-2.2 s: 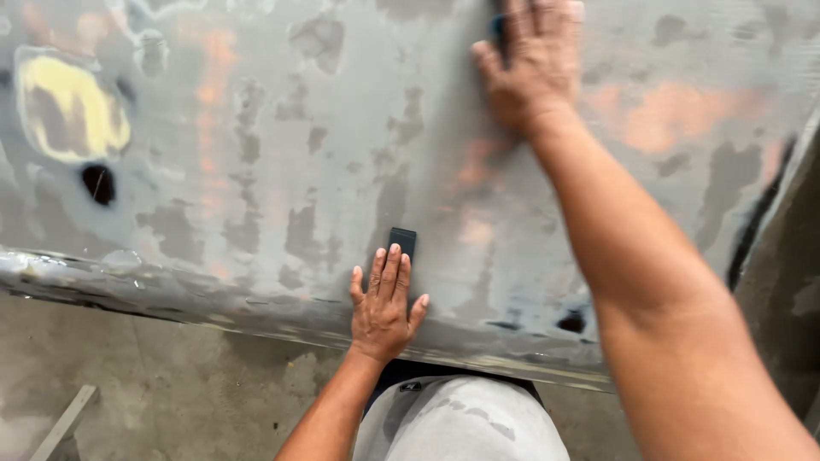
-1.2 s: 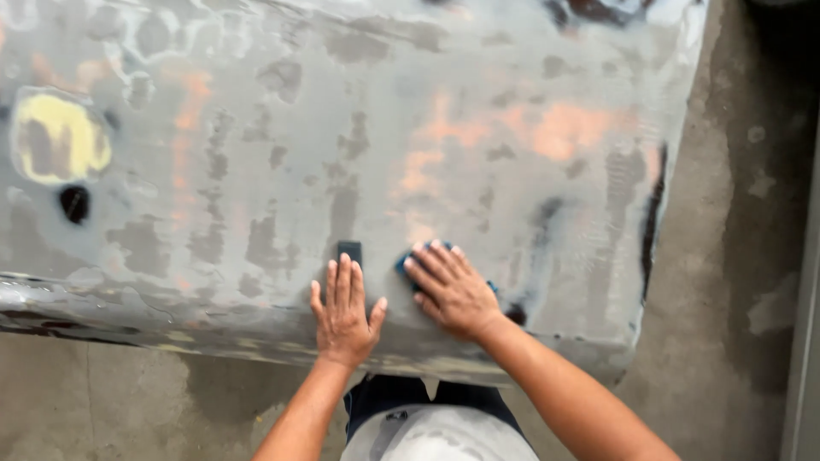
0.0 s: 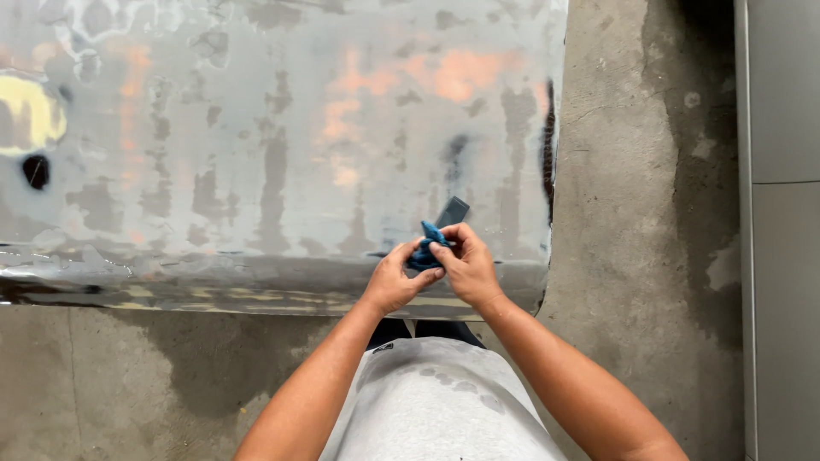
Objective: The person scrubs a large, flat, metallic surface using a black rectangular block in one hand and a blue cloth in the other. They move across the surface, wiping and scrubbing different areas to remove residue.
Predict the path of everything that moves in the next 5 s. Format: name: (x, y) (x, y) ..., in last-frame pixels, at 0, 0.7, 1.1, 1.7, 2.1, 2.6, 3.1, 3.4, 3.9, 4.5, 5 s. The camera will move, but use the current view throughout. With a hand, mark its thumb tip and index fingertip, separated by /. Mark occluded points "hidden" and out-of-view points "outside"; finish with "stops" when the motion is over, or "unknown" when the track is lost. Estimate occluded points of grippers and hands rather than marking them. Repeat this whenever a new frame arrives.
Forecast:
blue cloth: (429, 248) (405, 235) (390, 265) (349, 310) (364, 283) (374, 215) (379, 183) (378, 182) (380, 188) (406, 178) (392, 135)
black rectangular sanding block: (446, 223) (446, 223) (446, 223) (446, 223) (446, 223) (446, 223) (446, 223) (446, 223) (446, 223) (444, 221) (504, 106)
left hand: (439, 272)/(426, 241) (321, 244)/(328, 244) (315, 279)/(307, 269) (307, 306)/(311, 293) (289, 264)/(294, 255) (294, 263)/(303, 255) (321, 178)/(305, 148) (381, 235)/(371, 192) (319, 208)/(310, 208) (409, 205)/(395, 174) (412, 162)/(397, 120)
right hand: (434, 245)/(437, 239) (489, 225)/(492, 225) (461, 247)/(460, 239) (352, 327)/(344, 308) (414, 289)/(412, 275) (446, 274)/(437, 265) (431, 174)/(435, 148) (422, 244)/(411, 222) (394, 254)/(386, 219) (437, 264)/(425, 243) (489, 145)/(491, 112)

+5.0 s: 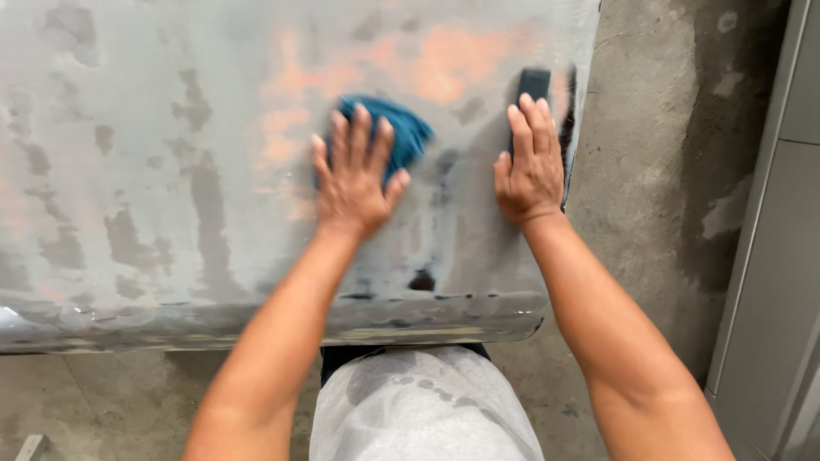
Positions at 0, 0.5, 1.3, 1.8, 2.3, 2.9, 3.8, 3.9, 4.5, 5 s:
blue cloth: (378, 138) (454, 144) (461, 182) (483, 221) (430, 129) (358, 2) (294, 30) (223, 61) (367, 251) (334, 201)
black rectangular sanding block: (532, 97) (534, 83) (538, 87) (545, 261) (557, 265) (559, 262) (554, 268) (553, 267) (546, 275) (385, 314)
left hand: (405, 175)/(384, 122) (479, 198)/(480, 141) (486, 232)/(490, 180) (499, 264)/(515, 224) unknown
right hand: (507, 152)/(513, 108) (512, 134)/(526, 91) (526, 134)/(531, 96) (525, 292)/(533, 265) (530, 289)/(544, 272) (533, 283)/(546, 266) (531, 287)/(544, 270) (530, 287)/(543, 269) (529, 288)/(538, 276) (406, 320)/(401, 318)

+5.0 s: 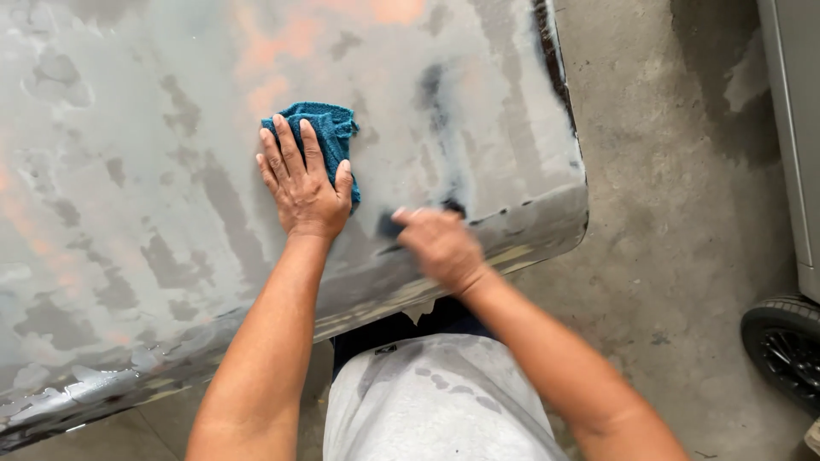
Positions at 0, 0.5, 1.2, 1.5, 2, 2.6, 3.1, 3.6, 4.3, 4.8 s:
blue cloth: (315, 147) (287, 78) (281, 71) (284, 74) (281, 71) (272, 76) stops
black rectangular sanding block: (396, 227) (392, 207) outside (436, 83) (430, 76) outside outside outside outside (454, 132)
left hand: (345, 162)/(299, 120) (330, 87)/(272, 50) (321, 79)/(263, 44) (320, 82)/(263, 45) (318, 83)/(261, 46) (312, 86)/(256, 52) (309, 84)/(251, 50) (307, 84)/(250, 49) stops
right hand: (419, 232)/(414, 232) (425, 200)/(417, 198) (471, 32)/(467, 39) (463, 89)/(453, 90) (456, 79)/(446, 80) outside outside (400, 5)/(381, 9) outside (483, 124)/(463, 130)

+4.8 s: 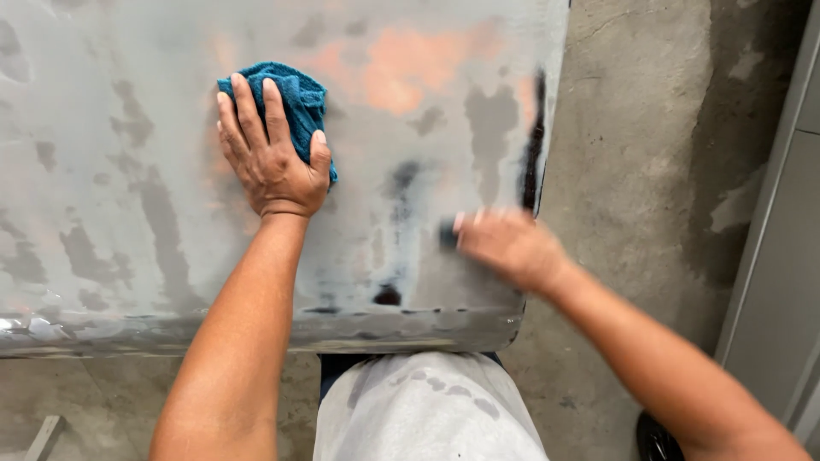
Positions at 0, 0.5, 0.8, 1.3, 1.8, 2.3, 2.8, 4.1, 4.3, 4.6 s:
blue cloth: (279, 114) (282, 113) (282, 114) (382, 306) (289, 305) (466, 299) (428, 297) (457, 252) (471, 221) (516, 124)
black rectangular sanding block: (454, 234) (481, 212) (483, 295) (500, 322) (503, 336) (536, 325) (548, 320) (504, 300) (497, 294) (498, 292)
left hand: (317, 134)/(267, 83) (322, 133)/(270, 79) (333, 135)/(278, 85) (388, 334)/(393, 293) (321, 319)/(287, 283) (486, 322)/(486, 289) (451, 313)/(436, 282) (483, 282)/(485, 233) (497, 254)/(502, 203) (545, 163)/(550, 96)
right hand: (485, 238)/(462, 237) (497, 231)/(488, 221) (490, 319)/(485, 304) (494, 338)/(498, 323) (491, 345)/(503, 332) (524, 336)/(533, 319) (540, 333)/(544, 316) (508, 321)/(503, 307) (506, 318)/(500, 303) (514, 315)/(502, 298)

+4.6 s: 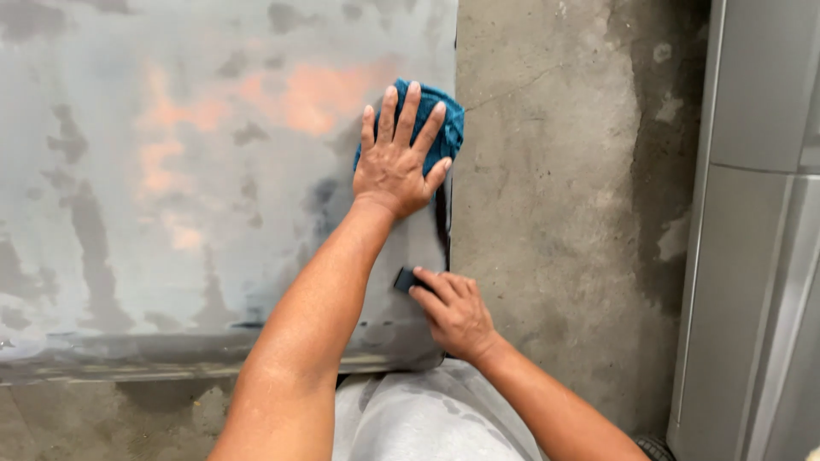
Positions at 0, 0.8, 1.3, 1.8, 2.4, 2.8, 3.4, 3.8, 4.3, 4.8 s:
blue cloth: (415, 128) (333, 153) (229, 125) (229, 121) (227, 118) (224, 120) (223, 119) (219, 112) stops
black rectangular sanding block: (411, 283) (410, 200) (364, 140) (354, 133) (423, 7) (355, 85) outside outside outside (314, 181)
left hand: (445, 163)/(439, 103) (365, 175)/(342, 126) (269, 134)/(214, 92) (269, 130)/(215, 90) (268, 129)/(213, 89) (261, 128)/(208, 88) (261, 129)/(208, 87) (257, 128)/(204, 86) stops
right hand: (428, 306)/(414, 288) (426, 224)/(412, 204) (395, 157)/(375, 152) (381, 150)/(363, 145) (416, 43)/(404, 33) (382, 111)/(360, 104) (375, 9)/outside (337, 21)/(324, 10) (317, 28)/(307, 15) (346, 179)/(332, 170)

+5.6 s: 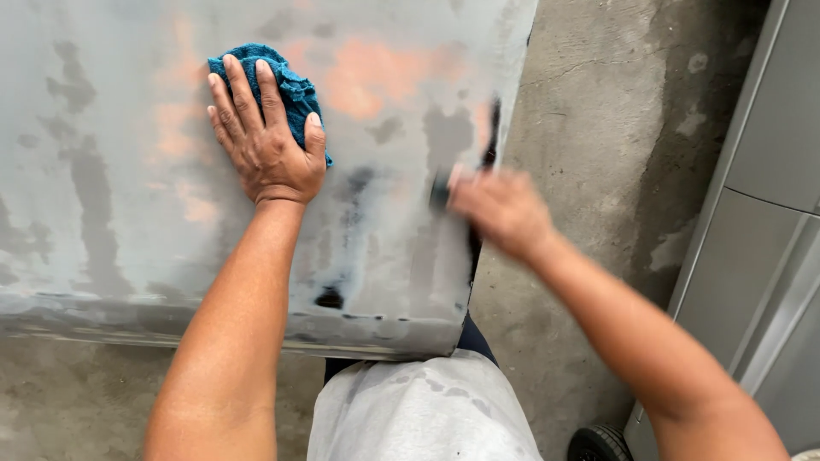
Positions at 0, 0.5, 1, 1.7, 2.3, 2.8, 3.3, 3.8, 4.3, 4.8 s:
blue cloth: (269, 97) (267, 102) (344, 160) (216, 272) (374, 339) (385, 336) (255, 306) (313, 280) (340, 229) (334, 171)
black rectangular sanding block: (445, 192) (363, 301) (432, 266) (438, 288) (447, 309) (428, 307) (419, 329) (441, 266) (430, 257) (409, 255)
left hand: (311, 117)/(259, 64) (310, 117)/(257, 63) (378, 185)/(350, 129) (265, 282)/(220, 247) (372, 360)/(400, 348) (391, 354)/(417, 349) (284, 331)/(275, 297) (343, 300)/(329, 257) (373, 254)/(359, 203) (372, 195)/(342, 142)
right hand: (473, 199)/(455, 200) (397, 299)/(377, 289) (432, 287)/(429, 275) (435, 310)/(436, 293) (441, 321)/(447, 309) (431, 325)/(429, 312) (423, 348)/(422, 337) (446, 288)/(441, 272) (444, 277)/(432, 267) (446, 269)/(424, 263)

